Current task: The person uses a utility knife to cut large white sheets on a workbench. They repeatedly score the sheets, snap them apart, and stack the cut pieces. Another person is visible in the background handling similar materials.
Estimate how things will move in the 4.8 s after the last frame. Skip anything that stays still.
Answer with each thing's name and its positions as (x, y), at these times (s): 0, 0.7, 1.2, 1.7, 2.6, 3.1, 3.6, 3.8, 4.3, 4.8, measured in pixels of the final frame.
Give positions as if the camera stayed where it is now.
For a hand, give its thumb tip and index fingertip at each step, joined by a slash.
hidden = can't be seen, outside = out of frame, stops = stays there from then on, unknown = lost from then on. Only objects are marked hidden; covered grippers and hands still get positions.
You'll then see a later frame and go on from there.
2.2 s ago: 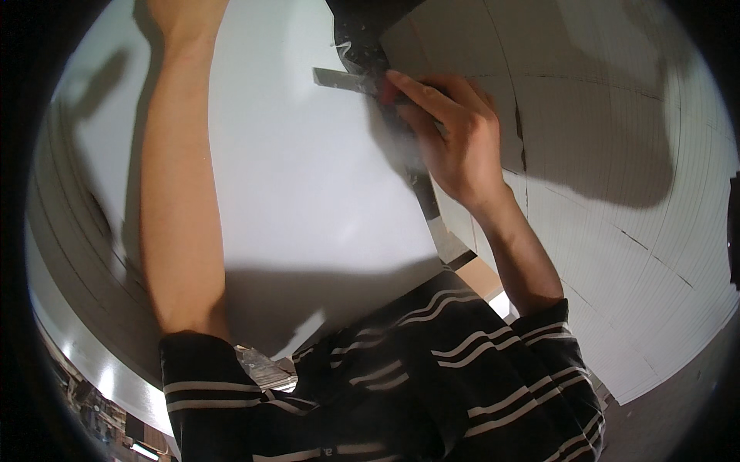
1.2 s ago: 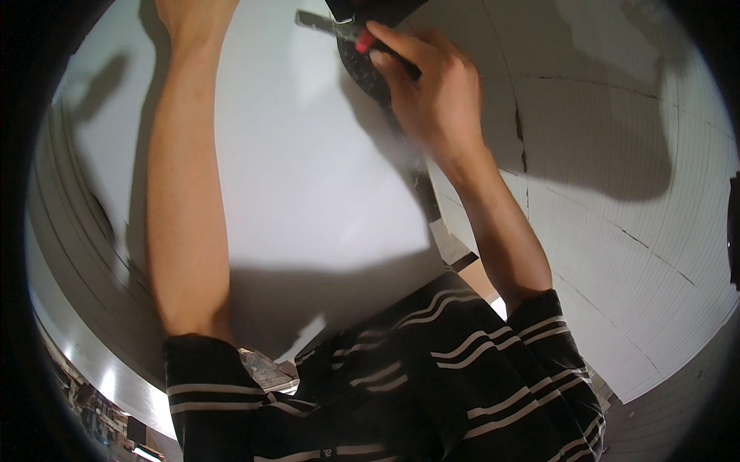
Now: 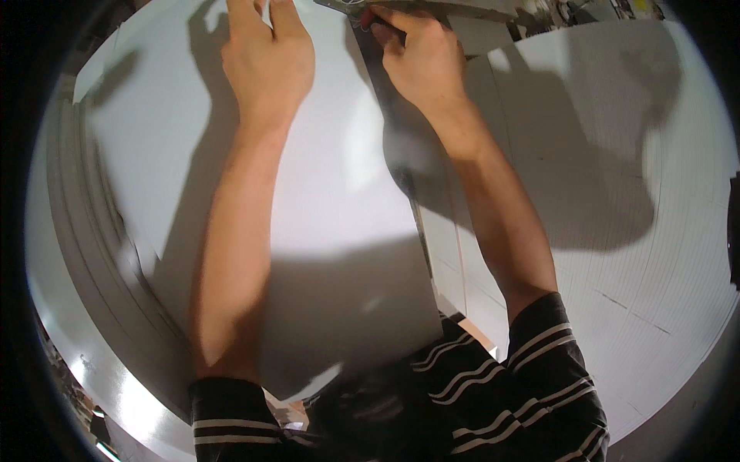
red and black utility knife: (368, 17) outside (400, 45) outside (356, 31) outside (351, 34) (379, 116) (382, 152) (364, 106)
left hand: outside (318, 10)/outside (312, 25)/outside (238, 33)/(225, 22) (241, 22)/(228, 17) (237, 26)/(228, 16) (242, 14)/(231, 8) (241, 14)/(228, 10) (233, 17)/(220, 11) (228, 10)/(221, 7)
right hand: (380, 31)/(379, 15) (370, 1)/(372, 2) (386, 38)/(389, 27) outside (355, 42)/(314, 30) outside (349, 49)/(320, 25) (369, 121)/(337, 105) (375, 173)/(339, 164) (367, 133)/(343, 105)

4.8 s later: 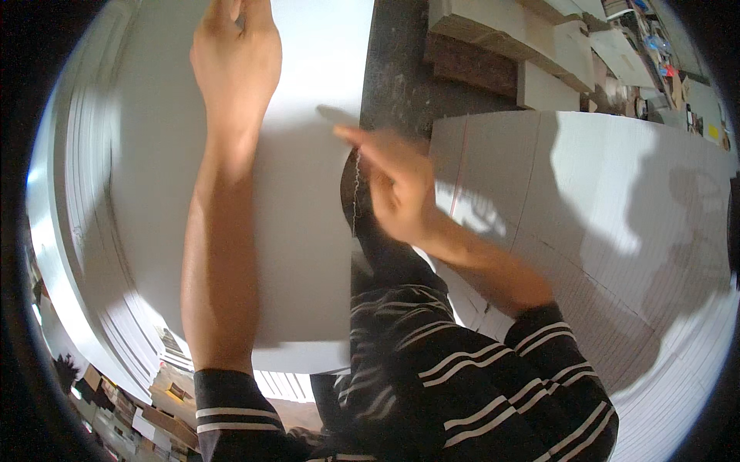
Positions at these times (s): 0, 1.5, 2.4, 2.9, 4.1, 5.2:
red and black utility knife: (365, 141) (400, 210) (418, 319) (399, 307) (162, 346) hidden
white notched panel: (268, 144) (268, 144) (268, 144) (264, 108) (131, 149) (131, 149)
left hand: outside (288, 59)/(266, 11) (354, 291)/(372, 260) (279, 303)/(290, 292) (104, 357)/(116, 366) (46, 290)/(49, 278)
right hand: (362, 169)/(336, 136) (380, 191)/(360, 166) (410, 313)/(413, 294) (388, 273)/(385, 267) (164, 270)/(178, 203) unknown

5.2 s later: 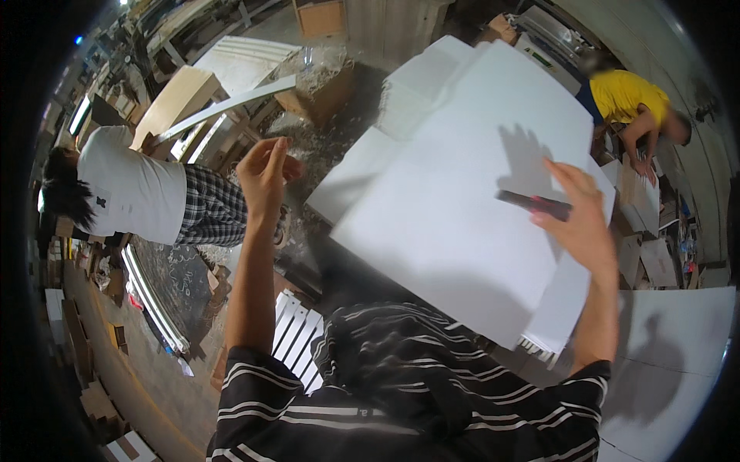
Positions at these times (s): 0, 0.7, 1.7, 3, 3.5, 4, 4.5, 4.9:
red and black utility knife: (546, 208) hidden hidden (544, 223) (544, 223) (544, 223) (544, 223) (536, 214)
white notched panel: (353, 176) (353, 176) (369, 187) (332, 91) (537, 218) (587, 361) (551, 314) (560, 333)
left hand: (285, 141)/(293, 142) (156, 289)/(172, 276) (251, 300)/(251, 302) (282, 187)/(286, 187) (401, 143)/(406, 101) (520, 402)/(523, 380) (441, 362)/(441, 353) (408, 351)/(414, 346)
right hand: (543, 198)/(555, 153) (324, 176)/(334, 158) (330, 188)/(331, 187) (333, 48)/(331, 47) (697, 267)/(698, 240) (591, 401)/(579, 403) (579, 344)/(588, 342) (530, 219)/(551, 188)

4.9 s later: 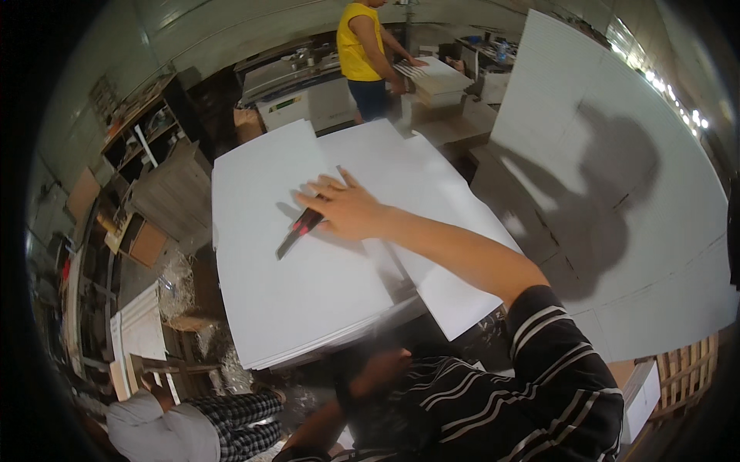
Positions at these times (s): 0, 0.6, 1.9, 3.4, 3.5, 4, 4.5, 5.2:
red and black utility knife: (305, 223) (555, 211) (524, 249) (504, 252) (504, 253) (492, 259) (490, 311) (498, 309)
white notched panel: (445, 231) (445, 231) (440, 230) (440, 233) (440, 233) (436, 235) (430, 230) (385, 266)
left hand: (406, 362)/(408, 356) (354, 430)/(346, 429) (509, 216)/(493, 220) (504, 214)/(488, 215) (504, 214)/(488, 215) (502, 213)/(486, 214) (499, 228)/(485, 226) (418, 152)/(408, 138)
right hand: (322, 224)/(306, 197) (533, 214)/(534, 221) (516, 248)/(506, 252) (491, 256)/(497, 250) (491, 256)/(498, 251) (481, 265)/(482, 258) (486, 311)/(485, 312) (498, 325)/(504, 299)

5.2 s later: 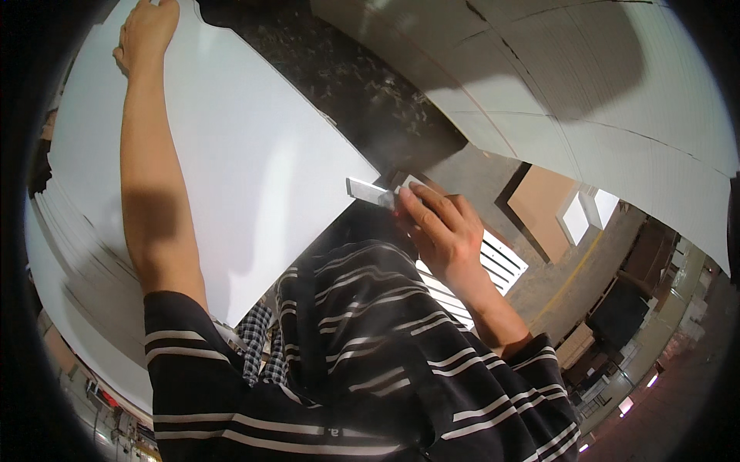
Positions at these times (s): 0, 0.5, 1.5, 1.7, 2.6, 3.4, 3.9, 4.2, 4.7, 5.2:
red and black utility knife: (400, 204) (411, 216) (507, 160) (445, 233) (374, 199) (373, 177) (372, 179) (370, 175) (346, 156) (392, 184)
white notched panel: (225, 156) (228, 159) (243, 155) (213, 147) (149, 165) (119, 102) (106, 50) (108, 77) (134, 120) (190, 134)
left hand: (161, 2)/outside (162, 4)/outside outside outside (151, 4)/outside unknown
right hand: (410, 223)/(404, 191) (414, 233)/(416, 197) (490, 161)/(490, 151) (436, 228)/(436, 226) (367, 194)/(370, 193) (360, 169)/(372, 171) (365, 179)/(370, 176) (364, 172)/(369, 169) (340, 157)/(341, 156) (392, 155)/(384, 157)

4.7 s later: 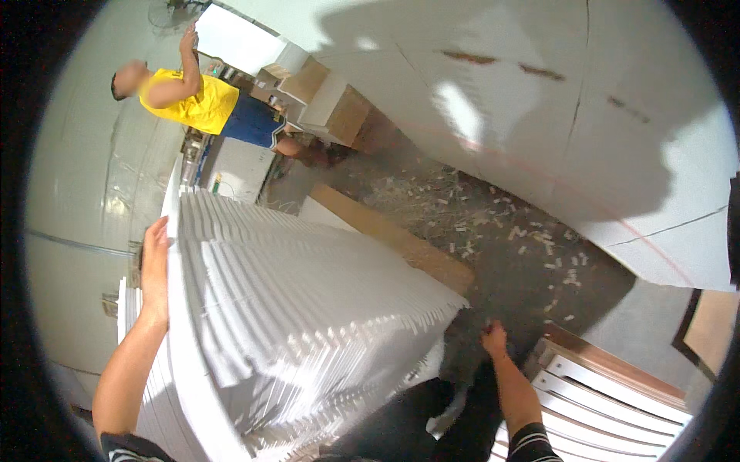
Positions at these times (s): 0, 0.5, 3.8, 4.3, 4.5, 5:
red and black utility knife: (490, 329) (502, 400) outside (277, 449) (239, 394) (233, 390)
white notched panel: (179, 300) (237, 323) hidden hidden hidden (263, 341)
left hand: (161, 235)/(167, 219) (220, 222)/(209, 196) unknown
right hand: (483, 331)/(485, 329) (505, 363)/(495, 363) outside outside/(249, 419) (266, 430)/(218, 370) (255, 417)/(213, 353)

